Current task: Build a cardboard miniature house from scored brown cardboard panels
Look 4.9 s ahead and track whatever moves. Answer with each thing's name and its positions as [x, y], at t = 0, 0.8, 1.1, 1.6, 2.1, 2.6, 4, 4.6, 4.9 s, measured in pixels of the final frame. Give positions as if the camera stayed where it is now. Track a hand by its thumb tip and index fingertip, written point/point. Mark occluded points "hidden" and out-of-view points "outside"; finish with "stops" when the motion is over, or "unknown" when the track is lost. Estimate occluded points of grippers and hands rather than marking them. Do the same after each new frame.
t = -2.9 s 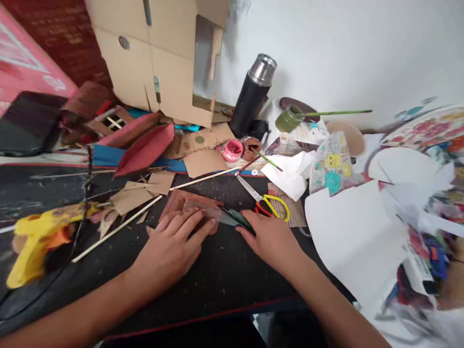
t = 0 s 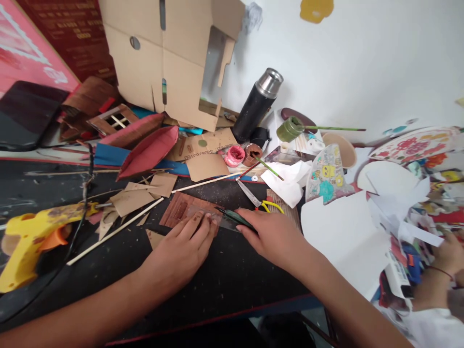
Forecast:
right hand: [240, 226]/[236, 215] [236, 229]/[235, 221] [237, 224]/[238, 219] [236, 223]/[239, 222] [236, 222]/[238, 221] [237, 221]/[240, 221] [244, 221]/[239, 219] [242, 223]/[245, 222] [241, 222]/[245, 222]

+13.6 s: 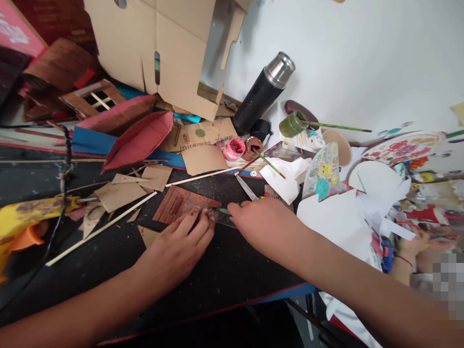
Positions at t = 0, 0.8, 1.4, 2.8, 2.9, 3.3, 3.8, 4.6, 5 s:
brown scored cardboard panel: [185, 206] [185, 206] [185, 206] [196, 216] [195, 216] [194, 214] [188, 220] [194, 238] [194, 236]
green and black utility knife: [225, 212] [224, 211] [222, 211] [232, 215] [231, 217] [229, 218] [234, 217] [228, 219] [227, 219]
left hand: [198, 238]/[214, 219] [198, 239]/[214, 219] [197, 239]/[213, 220] [195, 226]/[205, 197] [192, 227]/[206, 200] [194, 228]/[201, 200] [190, 231]/[186, 200] [186, 247]/[199, 230] [188, 244]/[197, 225]
right hand: [237, 216]/[238, 216] [236, 216]/[238, 216] [242, 219]/[235, 218] [231, 226]/[233, 218] [231, 225]/[233, 219] [231, 226]/[232, 220] [234, 226]/[237, 219] [229, 229]/[233, 224] [227, 228]/[232, 224]

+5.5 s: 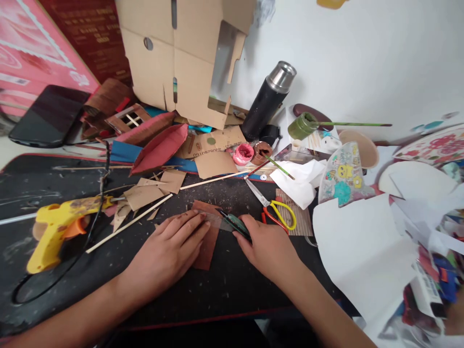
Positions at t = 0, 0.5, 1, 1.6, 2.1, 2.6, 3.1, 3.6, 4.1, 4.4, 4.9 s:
green and black utility knife: [237, 223] [238, 224] [238, 223] [238, 222] [239, 222] [242, 223] [230, 216] [228, 219] [229, 220] [229, 221] [233, 218]
right hand: [238, 232]/[242, 228] [238, 231]/[242, 228] [238, 232]/[243, 229] [239, 231]/[243, 227] [239, 231]/[243, 226] [239, 233]/[243, 228] [235, 223]/[231, 217] [234, 226]/[234, 226] stops

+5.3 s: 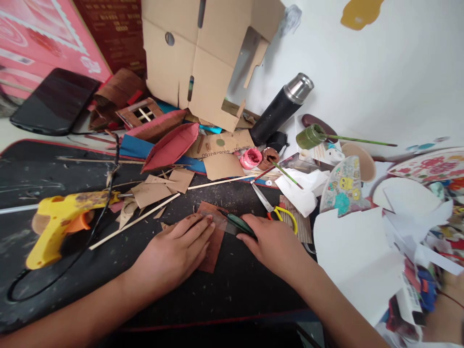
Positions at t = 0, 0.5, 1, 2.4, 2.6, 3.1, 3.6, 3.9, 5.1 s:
green and black utility knife: [239, 223] [239, 226] [238, 225] [233, 223] [230, 221] [228, 220] [226, 219] [224, 217] [228, 222]
right hand: [242, 234]/[245, 228] [242, 236]/[246, 231] [244, 236]/[248, 232] [239, 233]/[233, 222] [238, 228]/[233, 219] [236, 227]/[234, 220] [236, 224]/[237, 224] [238, 221]/[237, 223] [243, 229]/[243, 227]

